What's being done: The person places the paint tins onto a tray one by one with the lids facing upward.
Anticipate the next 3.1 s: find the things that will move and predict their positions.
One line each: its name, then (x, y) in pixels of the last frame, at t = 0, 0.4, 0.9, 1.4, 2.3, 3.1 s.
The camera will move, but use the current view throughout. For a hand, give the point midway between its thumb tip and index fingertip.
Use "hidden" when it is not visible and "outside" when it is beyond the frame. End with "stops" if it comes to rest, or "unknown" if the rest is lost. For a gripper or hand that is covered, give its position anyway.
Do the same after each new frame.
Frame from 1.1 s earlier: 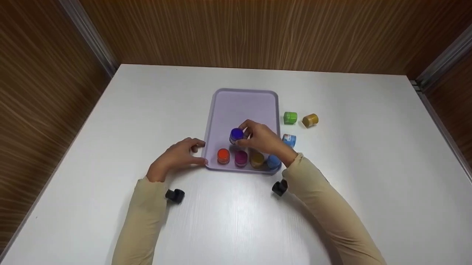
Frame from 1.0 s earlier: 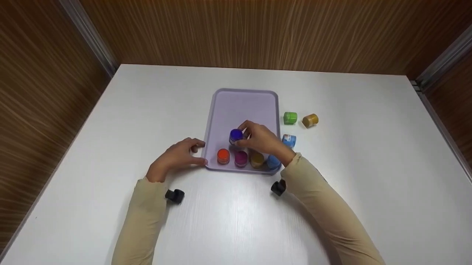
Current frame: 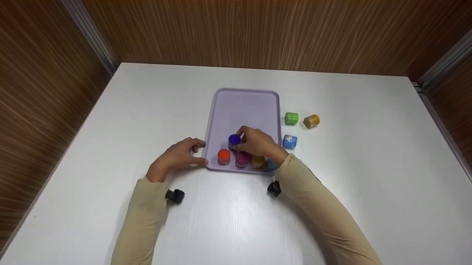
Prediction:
dark blue paint tin: (235, 142) (233, 142) (232, 141) (229, 142) (224, 142) (224, 142)
right hand: (240, 142) (242, 139) (241, 138) (237, 138) (232, 139) (246, 128)

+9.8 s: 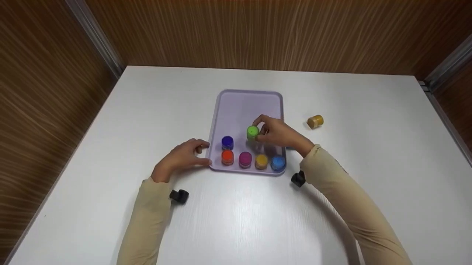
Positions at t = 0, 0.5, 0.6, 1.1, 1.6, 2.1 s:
green paint tin: (252, 133) (248, 141) (247, 141) stops
right hand: (258, 133) (254, 138) (253, 139) (252, 142) (253, 141) (254, 138)

